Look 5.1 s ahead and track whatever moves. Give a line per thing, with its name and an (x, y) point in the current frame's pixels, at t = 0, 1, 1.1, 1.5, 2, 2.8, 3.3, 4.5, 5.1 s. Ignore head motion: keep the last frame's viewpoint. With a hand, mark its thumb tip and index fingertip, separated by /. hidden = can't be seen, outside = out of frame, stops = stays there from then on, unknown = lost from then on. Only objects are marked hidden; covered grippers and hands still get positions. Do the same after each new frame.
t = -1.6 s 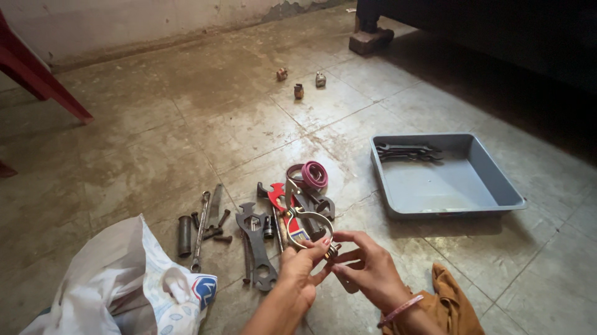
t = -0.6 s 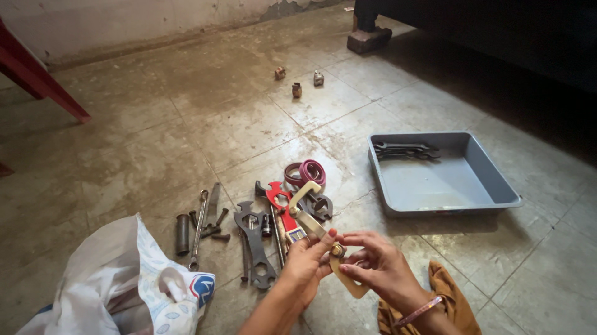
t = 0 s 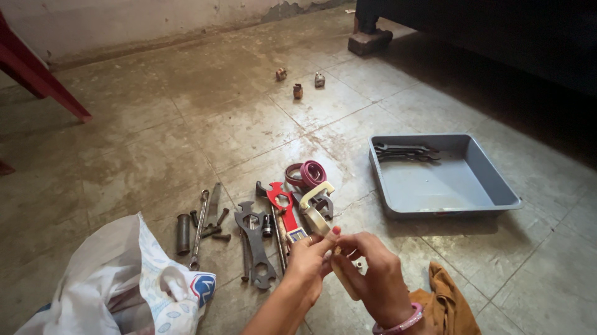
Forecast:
metal ring clamp: (318, 222) (327, 252) (331, 257) (327, 275) (339, 293) (331, 286) (332, 281) (342, 283) (350, 279)
gold hook-shaped plate: (315, 194) hidden hidden hidden (354, 255) (337, 291) (336, 286) (323, 284) (323, 275)
small metal bolt: hidden (357, 247) (356, 247) (353, 245) (359, 252) (366, 260) hidden (364, 261) (364, 261)
small metal nut: hidden hidden hidden (360, 245) (360, 254) (358, 267) stops
left hand: (334, 233)/(339, 233) (348, 242)/(349, 242) (353, 245)/(350, 241) (361, 253)/(360, 239) (357, 253)/(362, 245) (327, 264)/(329, 263) (324, 260)/(327, 260) (319, 265)/(328, 258) (322, 255)/(323, 244)
right hand: (337, 257)/(341, 241) (370, 249)/(364, 240) (369, 249)/(365, 239) (371, 250)/(364, 240) (364, 259)/(364, 251) (372, 266)/(374, 260) (359, 265)/(355, 257) (369, 275)/(363, 263) (374, 269)/(372, 257)

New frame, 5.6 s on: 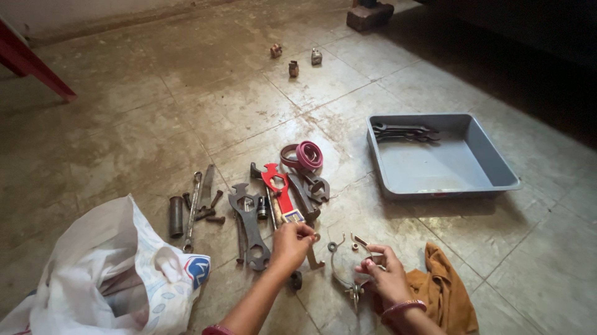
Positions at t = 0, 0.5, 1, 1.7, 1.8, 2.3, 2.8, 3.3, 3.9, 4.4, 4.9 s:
metal ring clamp: (352, 266) (340, 268) (342, 271) (353, 301) stops
gold hook-shaped plate: (312, 255) (318, 237) (325, 248) (320, 233) (322, 234) (339, 253) (353, 256) (368, 259) (351, 248) (372, 239) (346, 231)
orange-brown cloth: (438, 294) (438, 294) (438, 294) (438, 294) (438, 294) (386, 274) (381, 286) (398, 280) (411, 282) (415, 279) (390, 274)
left hand: (313, 238)/(313, 235) (303, 213)/(306, 212) (323, 233)/(330, 229) (313, 220)/(322, 214) (315, 221)/(327, 215) (332, 225)/(352, 227) (341, 231)/(365, 242) (370, 262)/(377, 239) (365, 252)/(366, 240) (369, 243)/(369, 241) (346, 229)/(351, 219)
right hand: (368, 262)/(367, 250) (353, 257)/(355, 255) (356, 265)/(357, 254) (366, 277)/(368, 267) (375, 302)/(374, 266) (379, 255)/(374, 237) (357, 250)/(363, 235) (386, 238)/(385, 230) (385, 245)/(375, 235) (389, 242)/(388, 237) (370, 242)/(365, 232)

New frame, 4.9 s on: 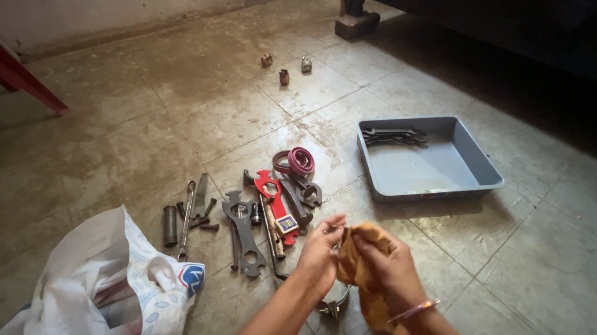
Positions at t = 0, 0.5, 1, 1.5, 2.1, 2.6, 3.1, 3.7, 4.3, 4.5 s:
gold hook-shaped plate: (338, 233) (335, 228) hidden hidden (341, 255) (342, 237) (345, 243) (359, 225) (367, 229) (365, 227)
orange-brown cloth: (363, 268) (379, 272) (387, 291) (400, 281) (381, 301) (383, 290) (377, 296) (381, 282) (393, 277) (384, 277)
left hand: (338, 231)/(343, 221) (317, 209)/(349, 214) (323, 218)/(356, 224) (319, 216)/(349, 204) (337, 234)/(350, 220) (337, 223)/(350, 209) (340, 225)/(354, 213) (354, 224)/(359, 209) (353, 231)/(359, 237) (357, 232)/(362, 234)
right hand: (361, 243)/(355, 233) (370, 230)/(373, 225) (341, 245)/(340, 233) (330, 256)/(326, 244) (359, 246)/(359, 237) (366, 227)/(365, 214) (363, 241)/(359, 224) (373, 227)/(360, 223) (408, 217)/(395, 220) (380, 236)/(371, 231)

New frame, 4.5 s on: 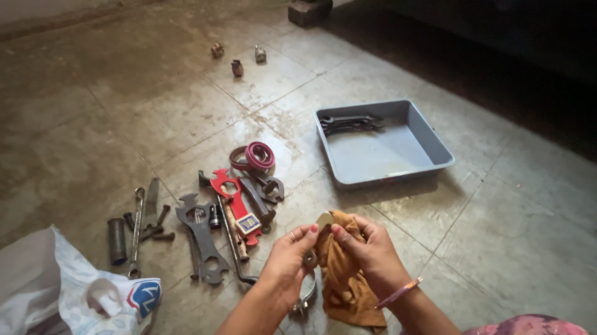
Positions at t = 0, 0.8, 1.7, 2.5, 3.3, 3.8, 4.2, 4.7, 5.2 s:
gold hook-shaped plate: (324, 221) (305, 224) (301, 222) (313, 225) (321, 235) (328, 255) (320, 246) (300, 269) (298, 265)
orange-brown cloth: (343, 272) (341, 268) (337, 268) (328, 273) (330, 262) (349, 266) (337, 269) (323, 290) (323, 286)
left hand: (316, 228)/(322, 229) (309, 230)/(305, 224) (311, 233)/(305, 222) (309, 254)/(315, 232) (310, 241)/(313, 233) (321, 244)/(323, 239) (319, 230)/(336, 236) (295, 229)/(313, 233) (291, 231)/(311, 237)
right hand: (338, 230)/(330, 225) (342, 227)/(332, 218) (329, 229)/(328, 223) (320, 247)/(314, 235) (338, 226)/(322, 224) (343, 228)/(335, 231) (335, 232)/(323, 232) (316, 263)/(297, 231) (305, 279)/(298, 243)

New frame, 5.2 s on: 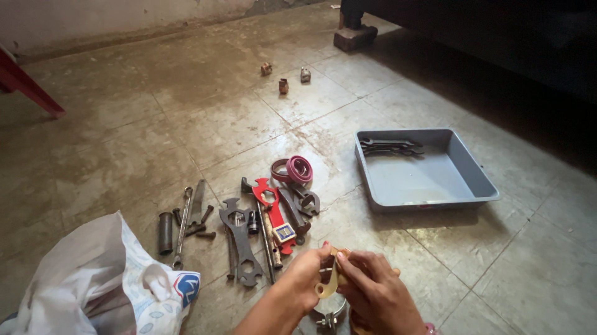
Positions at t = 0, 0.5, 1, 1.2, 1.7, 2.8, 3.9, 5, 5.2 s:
metal ring clamp: (329, 301) (329, 301) (329, 301) (329, 301) (323, 288) (331, 297) (325, 302) (310, 293) (310, 293)
gold hook-shaped plate: (331, 279) (326, 251) (330, 247) (341, 244) (346, 240) stops
orange-brown cloth: (360, 302) (385, 291) (366, 300) (361, 306) (362, 299) (365, 310) (396, 297) (394, 294) (394, 292)
left hand: (327, 244)/(346, 253) (311, 234)/(331, 234) (308, 227)/(327, 222) (323, 227)/(336, 221) (316, 278)/(311, 276) (338, 296)/(335, 278) (322, 282)/(326, 274) (321, 264)/(318, 256) (317, 256)/(319, 253)
right hand: (341, 292)/(339, 256) (331, 298)/(326, 268) (358, 275)/(360, 257) (351, 265)/(346, 268) (351, 249)/(351, 255) (351, 287)/(351, 280) (404, 270)/(402, 247) (403, 260)/(406, 254) (406, 253)/(407, 246)

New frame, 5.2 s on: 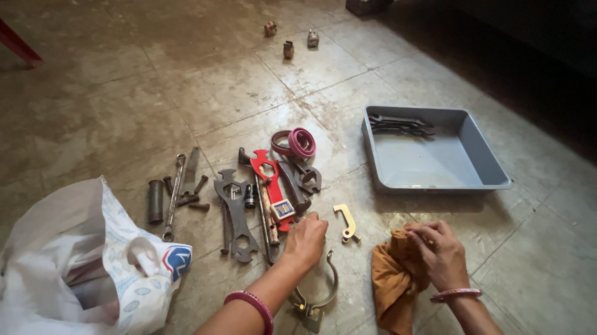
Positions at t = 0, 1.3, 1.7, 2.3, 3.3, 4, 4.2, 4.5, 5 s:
orange-brown cloth: (397, 274) (399, 294) (398, 290) (395, 291) (403, 284) (399, 289) (400, 279) (397, 288) (398, 289)
left hand: (319, 234)/(321, 231) (392, 253)/(396, 251) (382, 247)/(388, 242) (381, 251)/(385, 245) (384, 248)/(388, 242) (386, 255)/(388, 247) (383, 256)/(383, 243) (384, 261)/(394, 243) (389, 264)/(394, 249)
right hand: (413, 236)/(414, 229) (400, 251)/(399, 247) (417, 244)/(412, 240) (391, 246)/(391, 242) (408, 247)/(406, 235) (402, 265)/(395, 257) (416, 251)/(411, 242) (391, 260)/(396, 247) (402, 257)/(400, 248)

